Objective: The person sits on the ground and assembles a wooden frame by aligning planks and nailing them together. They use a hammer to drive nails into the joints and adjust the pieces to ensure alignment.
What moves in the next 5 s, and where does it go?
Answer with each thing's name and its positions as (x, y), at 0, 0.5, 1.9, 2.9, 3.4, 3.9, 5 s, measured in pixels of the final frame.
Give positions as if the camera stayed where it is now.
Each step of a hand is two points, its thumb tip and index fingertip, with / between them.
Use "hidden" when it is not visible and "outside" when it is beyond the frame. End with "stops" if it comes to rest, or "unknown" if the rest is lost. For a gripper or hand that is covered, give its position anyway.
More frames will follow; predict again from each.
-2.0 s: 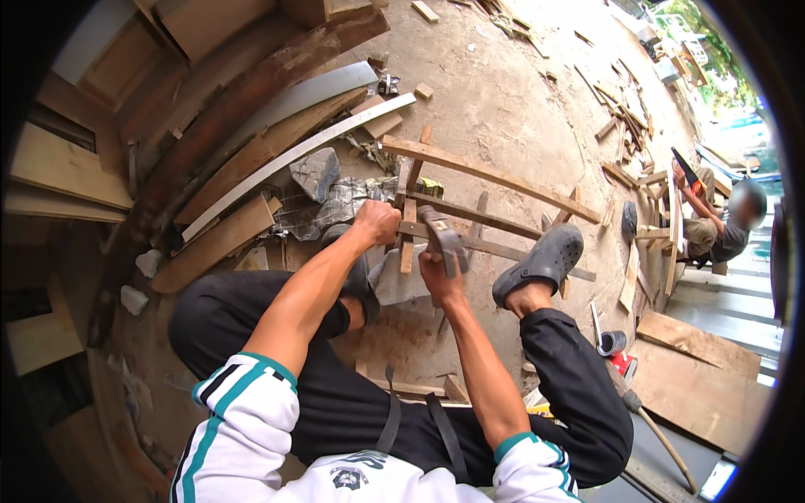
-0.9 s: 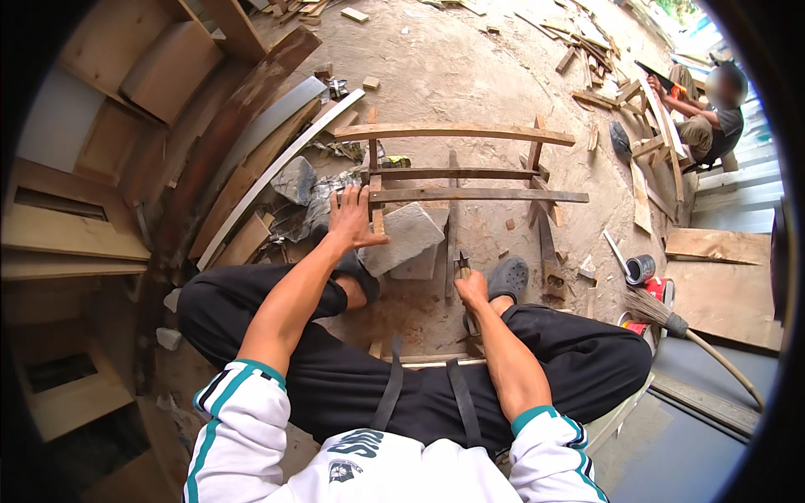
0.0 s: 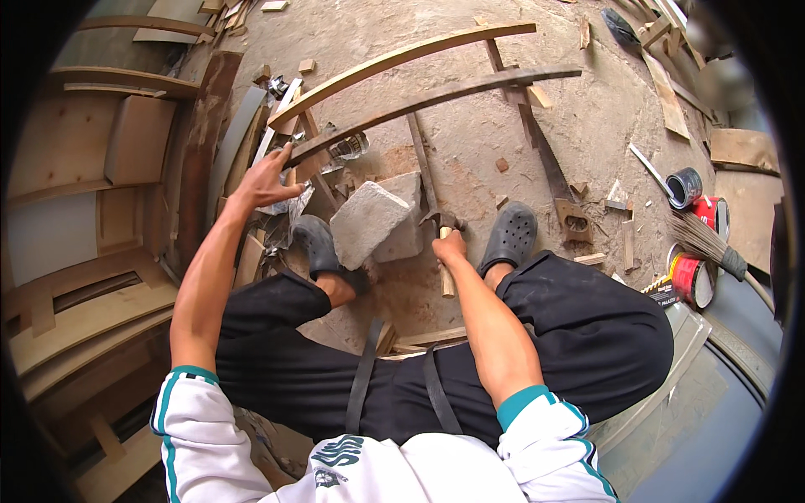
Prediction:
wooden slat frame: (409, 103) (405, 81) (388, 130) (394, 143) (397, 142) (378, 148) (331, 110)
claw hammer with wooden handle: (445, 246) (444, 246) (431, 259) stops
left hand: (300, 188)/(286, 142) (277, 127)/(263, 129) (358, 209)/(339, 196) (344, 218)/(326, 196) (349, 216)/(331, 194) (289, 206)/(308, 193) (329, 137)/(365, 131)
right hand: (438, 244)/(448, 237) (439, 243)/(453, 235) (356, 189)/(340, 166) (341, 185)/(331, 177) (349, 185)/(332, 173) (326, 218)/(349, 206) (365, 106)/(383, 110)

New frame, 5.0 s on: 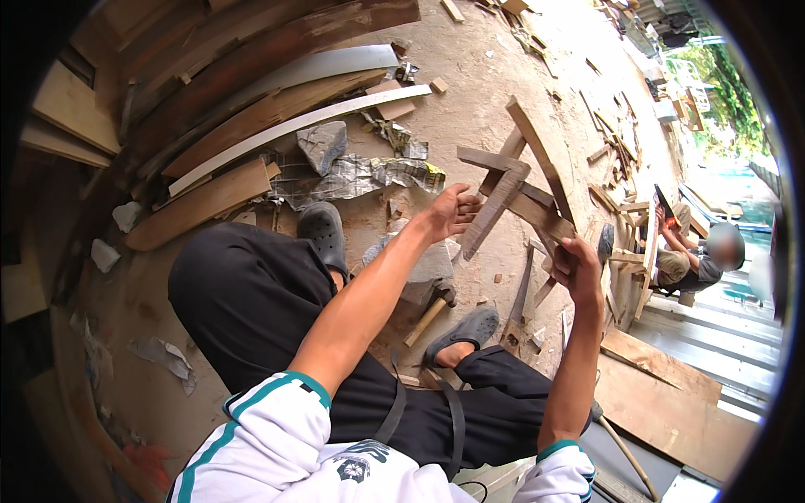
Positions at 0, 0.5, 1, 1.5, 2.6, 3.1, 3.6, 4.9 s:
wooden slat frame: (535, 204) (564, 227) (543, 224) (529, 229) (482, 234) (482, 233) (496, 234) (474, 230)
left hand: (468, 185)/(482, 202) (525, 200)/(530, 205) (505, 199)/(502, 201) (467, 186)/(471, 181) (387, 193)/(388, 207) (381, 194)/(384, 205) (404, 183)/(405, 196) (399, 175)/(367, 186)
right hand: (567, 239)/(568, 247) (589, 284)/(576, 274) (553, 272)/(549, 265) (489, 230)/(493, 235) (423, 242)/(439, 234) (461, 257)/(474, 249) (473, 257)/(486, 255) (530, 262)/(549, 269)

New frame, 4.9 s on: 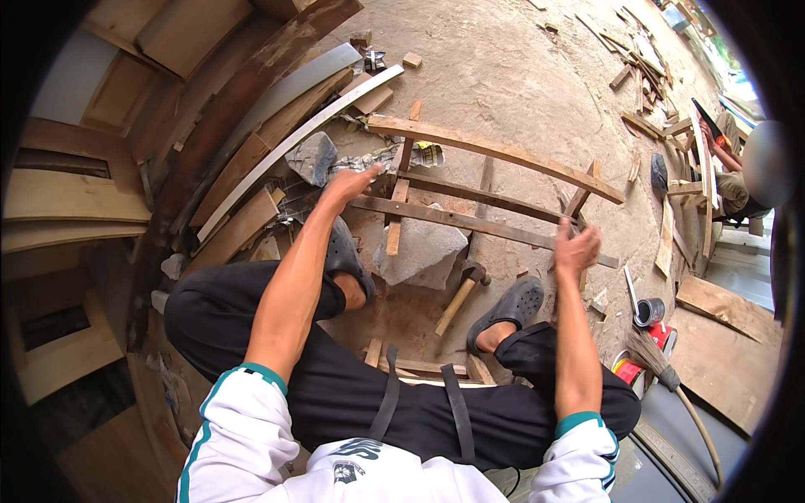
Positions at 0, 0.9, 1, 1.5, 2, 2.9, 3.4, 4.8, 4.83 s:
wooden slat frame: (485, 199) (514, 184) (515, 186) (515, 195) (518, 190) (536, 203) (522, 194) stops
claw hammer with wooden handle: (460, 296) (460, 296) (460, 296) (460, 296) (474, 293) (485, 302) (481, 315) (492, 277) (484, 283)
left hand: (383, 165)/(365, 183) (431, 173)/(407, 179) (435, 176)/(411, 179) (432, 187)/(403, 181) (436, 186)/(407, 146) (466, 171)/(464, 156) (451, 168)/(442, 157) (446, 196)/(419, 168) (446, 196)/(419, 168)
right hand: (564, 220)/(589, 224) (608, 261)/(591, 261) (607, 259)/(593, 261) (478, 283)/(483, 306) (463, 295)/(479, 293) (477, 297)/(481, 309) (470, 313)/(481, 318) (480, 268)/(479, 268) (472, 270)/(472, 271)

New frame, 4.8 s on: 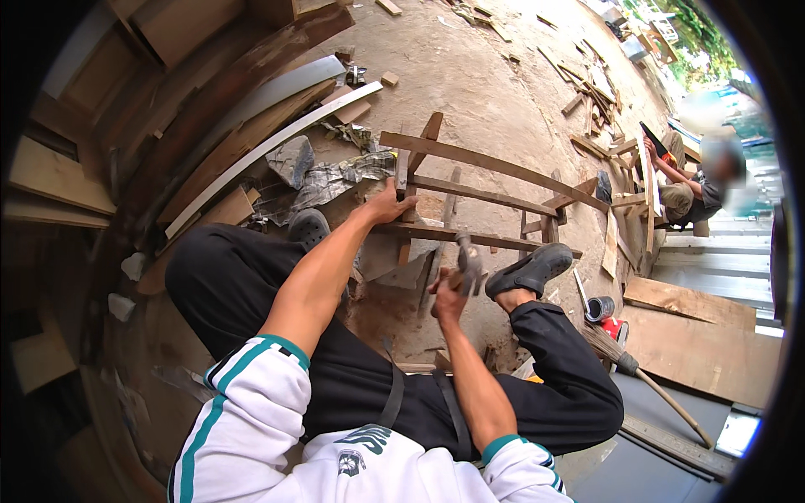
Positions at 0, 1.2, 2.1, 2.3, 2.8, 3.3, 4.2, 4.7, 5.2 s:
wooden slat frame: (485, 196) (485, 197) (481, 197) (483, 200) (482, 195) (482, 196) (481, 197) (481, 192) (462, 170)
claw hammer with wooden handle: (463, 270) (436, 263) (436, 284) (423, 271) (429, 272) (428, 288) (427, 296) (445, 303) (455, 289)
left hand: (417, 200)/(390, 176) (422, 193)/(397, 159) (413, 179)/(402, 165) (418, 179)/(406, 166) (414, 179)/(403, 168) (412, 179)/(400, 167) (416, 178)/(401, 165) (409, 172)/(403, 175) (392, 154)/(376, 158)
right hand: (443, 266)/(441, 268) (419, 269)/(422, 273) (415, 273)/(417, 283) (409, 281)/(414, 287) (415, 274)/(419, 288) (412, 280)/(416, 292) (410, 302)/(417, 302) (433, 312)/(436, 318) (438, 298)/(442, 306)

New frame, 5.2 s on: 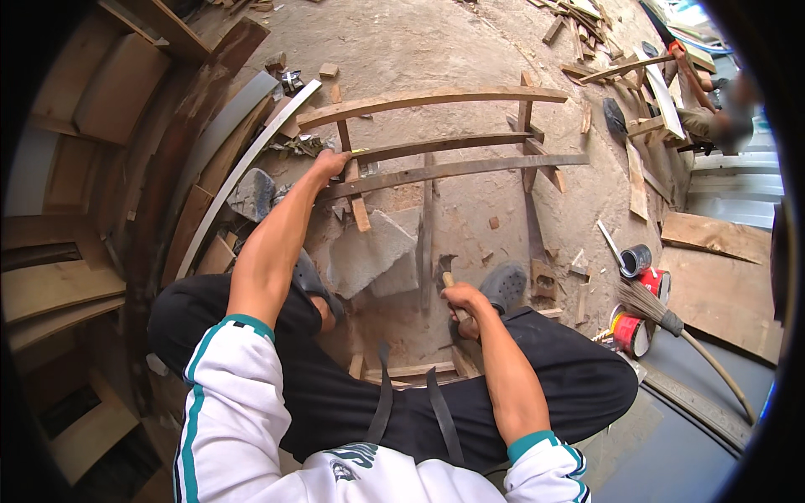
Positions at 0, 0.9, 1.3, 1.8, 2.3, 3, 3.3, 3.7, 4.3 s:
wooden slat frame: (438, 145) (445, 148) (440, 147) (439, 151) (423, 159) (426, 181) stops
claw hammer with wooden handle: (450, 287) (473, 284) stops
left hand: (351, 153)/(340, 160) (380, 213)/(314, 180) (370, 215)/(320, 182) (349, 212)/(313, 179) (314, 175)/(279, 166) (318, 211)/(300, 195) (318, 208)/(300, 192) (324, 201)/(312, 197) (322, 201)/(316, 202)
right hand: (441, 294)/(447, 300) (472, 289)/(477, 296) (457, 207)/(470, 179) (454, 179)/(450, 167) (421, 176)/(430, 160) (420, 218)/(425, 201) (425, 221)/(431, 189) (559, 226)/(575, 232) (532, 228)/(520, 230)

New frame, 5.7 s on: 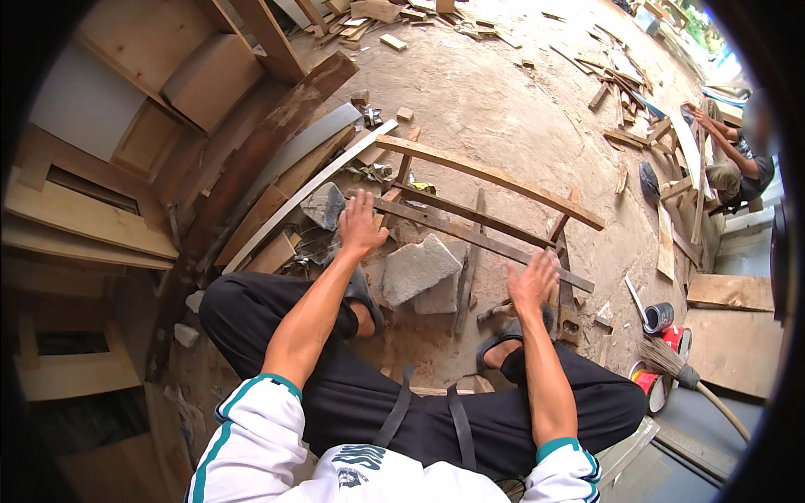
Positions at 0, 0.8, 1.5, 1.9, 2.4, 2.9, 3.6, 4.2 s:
wooden slat frame: (475, 216) (476, 216) (477, 215) (484, 184) (468, 176) (466, 187) stops
left hand: (384, 229)/(367, 192) (390, 236)/(381, 201) (385, 207)/(384, 225) (384, 149)/(385, 151) (474, 221)/(466, 224) (490, 247)/(481, 251) (500, 250)/(486, 269) (477, 247)/(471, 262)
right hand: (511, 265)/(543, 251) (537, 275)/(558, 261) (563, 258)/(546, 275) (559, 246)/(540, 256) (520, 245)/(488, 252) (524, 253)/(514, 277) (565, 227)/(577, 240) (540, 221)/(550, 229)

